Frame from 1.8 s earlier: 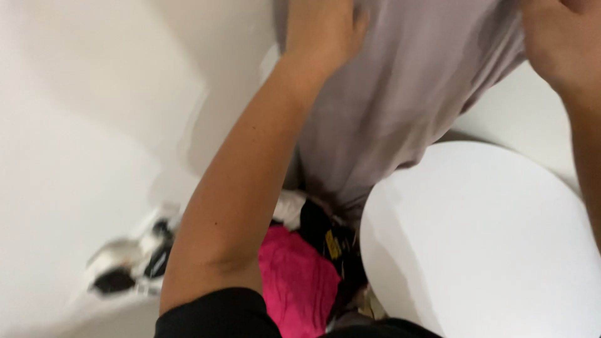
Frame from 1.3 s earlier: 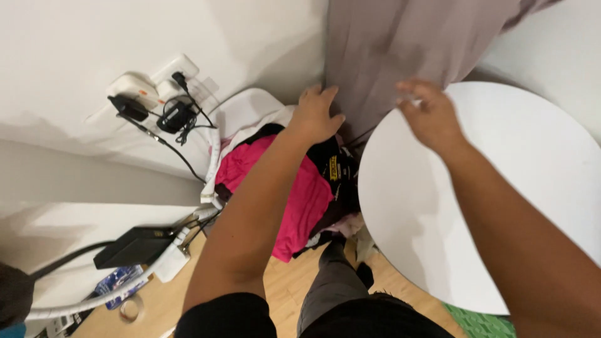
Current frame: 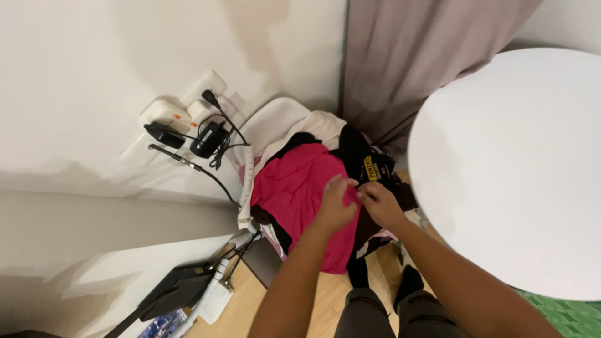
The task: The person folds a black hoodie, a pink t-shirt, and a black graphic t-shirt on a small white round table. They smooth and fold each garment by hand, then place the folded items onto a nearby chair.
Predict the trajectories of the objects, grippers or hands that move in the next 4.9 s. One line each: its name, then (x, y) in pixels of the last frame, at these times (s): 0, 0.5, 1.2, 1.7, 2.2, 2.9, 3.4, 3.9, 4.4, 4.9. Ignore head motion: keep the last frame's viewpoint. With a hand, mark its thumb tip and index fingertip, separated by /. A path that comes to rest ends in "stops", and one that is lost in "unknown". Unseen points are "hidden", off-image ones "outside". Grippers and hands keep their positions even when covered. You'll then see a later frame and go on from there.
pink t-shirt: (300, 195) (450, 201) outside outside outside outside outside (486, 184) (498, 168) (495, 204)
left hand: (354, 201)/(354, 185) (427, 194)/(410, 187) (463, 94)/(452, 93) (493, 17)/(477, 10) (438, 96)/(444, 59) (453, 111)/(438, 104) (459, 189)/(442, 188) (409, 179)/(402, 190) (400, 199)/(394, 202) (413, 236)/(402, 227)
right hand: (361, 194)/(362, 194) outside/(582, 123) outside outside outside outside unknown

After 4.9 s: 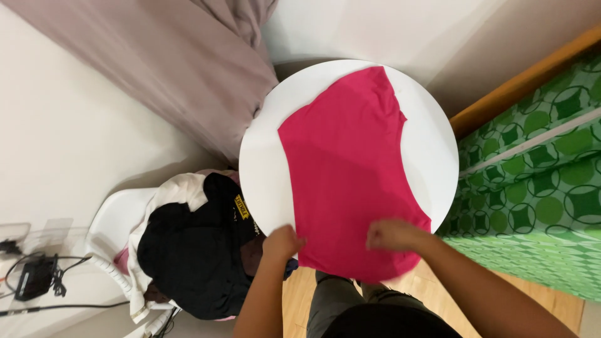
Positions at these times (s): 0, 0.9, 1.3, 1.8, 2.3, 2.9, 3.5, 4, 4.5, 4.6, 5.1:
pink t-shirt: (347, 178) (348, 172) (349, 175) (337, 173) (342, 88) (345, 174) (346, 180) (345, 175) (349, 183) (349, 182) (347, 199)
left hand: (304, 240)/(293, 237) (310, 152)/(306, 145) (305, 147)/(303, 147) (289, 130)/(266, 126) (257, 131)/(257, 129) (307, 255)/(307, 246) (316, 207)/(309, 215) (313, 125)/(309, 117) (315, 132)/(313, 123) (311, 133)/(311, 127) (302, 195)/(303, 189)
right hand: (374, 251)/(374, 243) (371, 139)/(366, 131) (371, 132)/(370, 130) (394, 100)/(389, 98) (447, 59)/(432, 67) (424, 237)/(408, 230) (407, 220)/(400, 213) (351, 111)/(347, 108) (360, 109)/(355, 102) (361, 110)/(358, 105) (397, 180)/(389, 169)

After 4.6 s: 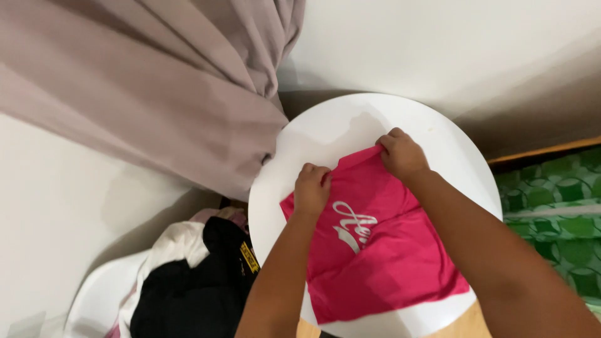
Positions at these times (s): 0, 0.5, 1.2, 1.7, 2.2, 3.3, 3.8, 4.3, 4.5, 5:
pink t-shirt: (374, 237) (376, 263) (373, 262) (379, 258) (397, 259) (377, 227) (382, 239) (389, 252) (391, 259) (385, 236)
left hand: (329, 179)/(329, 172) (324, 257)/(325, 251) (324, 295)/(331, 289) (371, 264)/(376, 249) (370, 249)/(365, 227) (376, 240)/(368, 216) (403, 331)/(394, 289) (402, 328)/(403, 311) outside/(410, 315) (335, 220)/(361, 219)
right hand: (385, 152)/(380, 145) (432, 242)/(423, 230) (449, 285)/(439, 275) (393, 260)/(406, 226) (383, 217)/(370, 193) (391, 246)/(394, 219) (401, 314)/(397, 280) (418, 316)/(408, 294) (424, 313)/(414, 298) (421, 216)/(403, 212)

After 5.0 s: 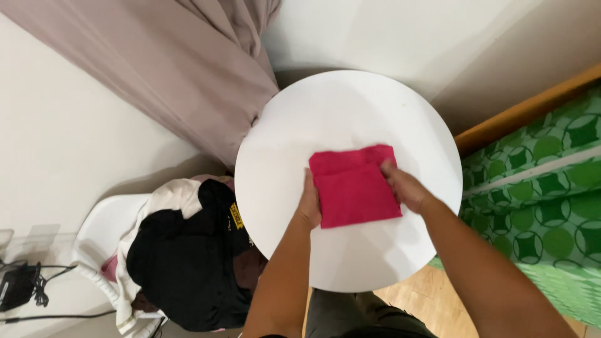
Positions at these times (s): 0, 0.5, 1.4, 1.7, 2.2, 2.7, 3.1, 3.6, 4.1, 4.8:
pink t-shirt: (354, 186) (353, 189) (353, 187) (355, 186) (374, 177) (310, 166) (289, 134) outside outside outside
left hand: (309, 167)/(335, 174) (333, 179)/(336, 178) (352, 192)/(340, 168) (349, 196)/(334, 166) (348, 189)/(322, 169) (282, 190)/(306, 177) (235, 145)/(242, 125) outside outside outside
right hand: (383, 163)/(373, 168) (378, 178)/(384, 161) (354, 185)/(363, 162) (358, 182)/(369, 158) (344, 176)/(345, 183) (329, 152)/(320, 149) (314, 103)/(326, 66) outside outside outside

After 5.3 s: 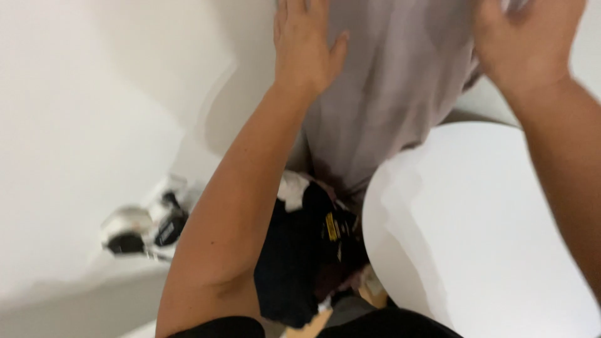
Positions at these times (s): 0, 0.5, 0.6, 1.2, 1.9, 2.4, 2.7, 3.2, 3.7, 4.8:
black graphic t-shirt: (296, 253) (296, 253) (296, 253) (248, 253) (243, 240) (229, 260) (238, 255) (462, 241) (552, 292) (486, 234)
left hand: (343, 31)/outside (311, 232)/(289, 208) (312, 248)/(291, 229) (276, 245)/(259, 233) (258, 234)/(240, 222) (248, 242)/(241, 233) (238, 233)/(243, 224) (274, 193)/(274, 180) (411, 142)/(417, 132) (424, 277)/(420, 275)
right hand: (476, 10)/outside (338, 218)/(336, 188) (328, 234)/(324, 206) (275, 235)/(270, 224) (259, 233)/(259, 227) (258, 209)/(257, 206) (311, 186)/(310, 183) unknown

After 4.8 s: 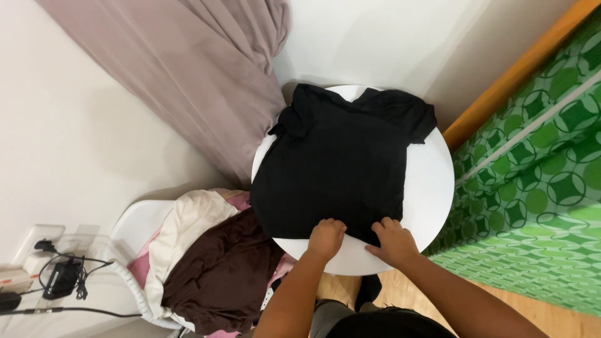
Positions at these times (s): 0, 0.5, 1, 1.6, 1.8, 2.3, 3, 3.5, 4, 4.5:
black graphic t-shirt: (338, 161) (333, 165) (334, 161) (348, 136) (357, 128) (350, 91) (339, 148) (348, 166) (358, 192) (360, 186)
left hand: (344, 228)/(342, 228) (344, 230)/(344, 227) (351, 220)/(349, 218) (313, 209)/(312, 199) (279, 178)/(277, 171) (181, 103)/(197, 96) (369, 266)/(355, 238) (364, 217)/(362, 205) (328, 233)/(321, 236) (319, 200)/(319, 197)
right hand: (369, 249)/(374, 228) (379, 219)/(379, 219) (369, 213)/(373, 208) (429, 156)/(422, 142) (477, 113)/(468, 100) outside (444, 39)/(435, 27) (390, 207)/(389, 188) (402, 202)/(399, 189) (397, 192)/(399, 182)

